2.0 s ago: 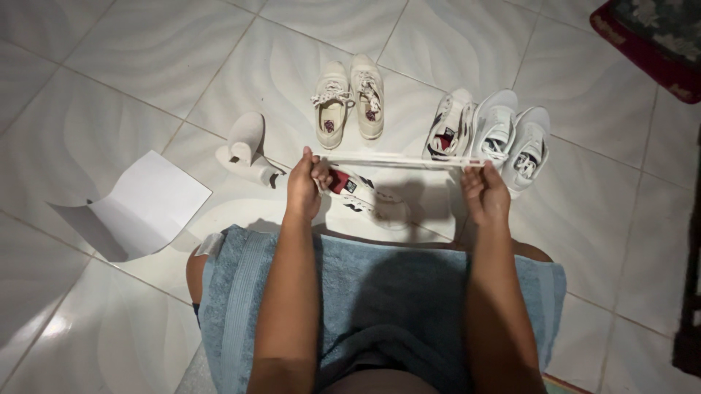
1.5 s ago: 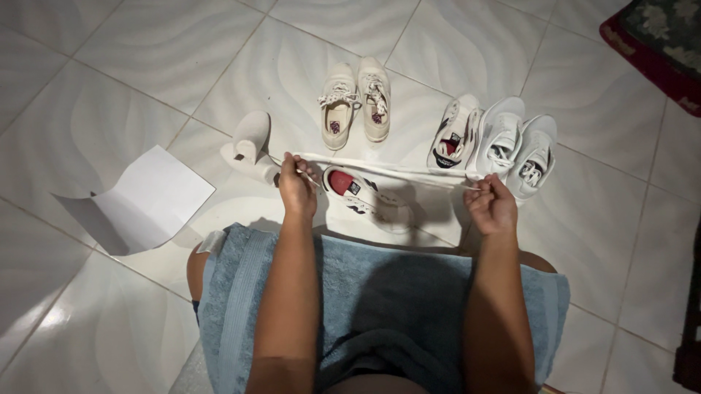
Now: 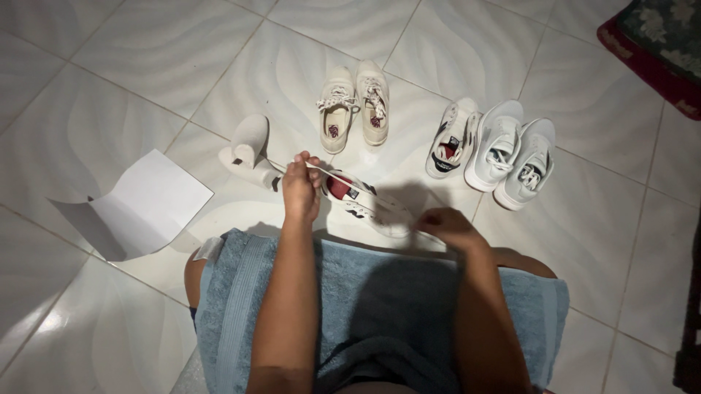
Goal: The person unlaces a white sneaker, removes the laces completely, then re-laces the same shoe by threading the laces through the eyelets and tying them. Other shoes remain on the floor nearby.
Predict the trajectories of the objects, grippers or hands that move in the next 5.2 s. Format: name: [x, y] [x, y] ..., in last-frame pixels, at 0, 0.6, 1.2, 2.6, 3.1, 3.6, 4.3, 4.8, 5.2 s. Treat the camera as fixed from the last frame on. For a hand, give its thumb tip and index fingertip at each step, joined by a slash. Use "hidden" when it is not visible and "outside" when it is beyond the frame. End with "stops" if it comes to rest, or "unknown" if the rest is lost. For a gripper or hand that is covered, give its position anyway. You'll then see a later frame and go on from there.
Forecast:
white shoelace: [361, 192] [375, 199] [378, 191] [361, 195] [363, 206] [363, 210] [362, 198] [374, 179] [384, 181]
left hand: [297, 156]/[309, 154] [280, 153]/[293, 150] [341, 169]/[356, 179] [345, 171]/[354, 178] [339, 166]/[349, 174] [328, 165]/[340, 172] [334, 161]/[341, 168] [272, 159]/[275, 161] [342, 167]/[352, 170]
right hand: [417, 228]/[420, 228] [440, 225]/[448, 224] [408, 189]/[410, 188] [369, 211]/[368, 213] [370, 221]/[369, 223] [372, 232]/[373, 232] [365, 207]/[367, 219] [428, 187]/[418, 195] [420, 166]/[407, 175]

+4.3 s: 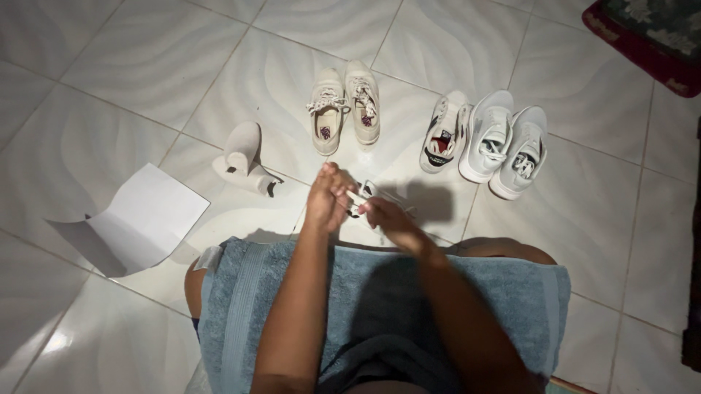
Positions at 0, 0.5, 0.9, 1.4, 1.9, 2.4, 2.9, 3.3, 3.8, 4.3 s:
white shoelace: [359, 199] [371, 179] [381, 181] [363, 180] [378, 182] [383, 182] [377, 182] [380, 186] [371, 197] [368, 179]
left hand: [329, 164]/[337, 170] [267, 166]/[270, 168] [337, 170]/[347, 172] [374, 188]/[372, 189] [362, 199]/[358, 196] [342, 192]/[321, 166] [329, 178]/[316, 164] [322, 181]/[314, 164] [329, 177]/[338, 176] [356, 174]/[365, 185]
right hand: [364, 208]/[366, 220] [425, 183]/[415, 192] [415, 163]/[402, 173] [367, 165]/[356, 167] [410, 157]/[401, 167] [439, 169]/[439, 187] [432, 179]/[428, 187] [437, 176]/[425, 187] [402, 174]/[393, 185] [392, 151]/[381, 159]

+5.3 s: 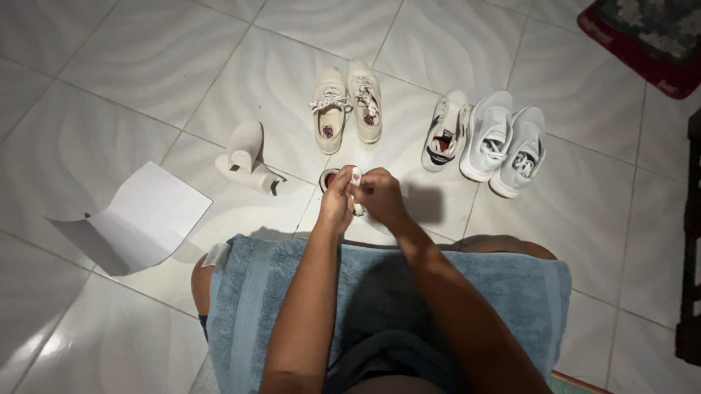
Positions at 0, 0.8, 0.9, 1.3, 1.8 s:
white shoelace: [357, 186] [328, 183] [329, 187] [324, 186] [387, 152]
white sneaker with black stripes and red insole: [360, 204] [353, 200] [351, 198] [353, 183] [400, 135]
left hand: [350, 171]/[357, 174] [324, 184]/[320, 171] [322, 186]/[317, 173] [312, 188]/[314, 177] [388, 160]/[377, 154]
right hand: [350, 190]/[358, 190] [335, 189]/[328, 180] [341, 193]/[333, 185] [408, 200]/[407, 188] [405, 198]/[405, 192]

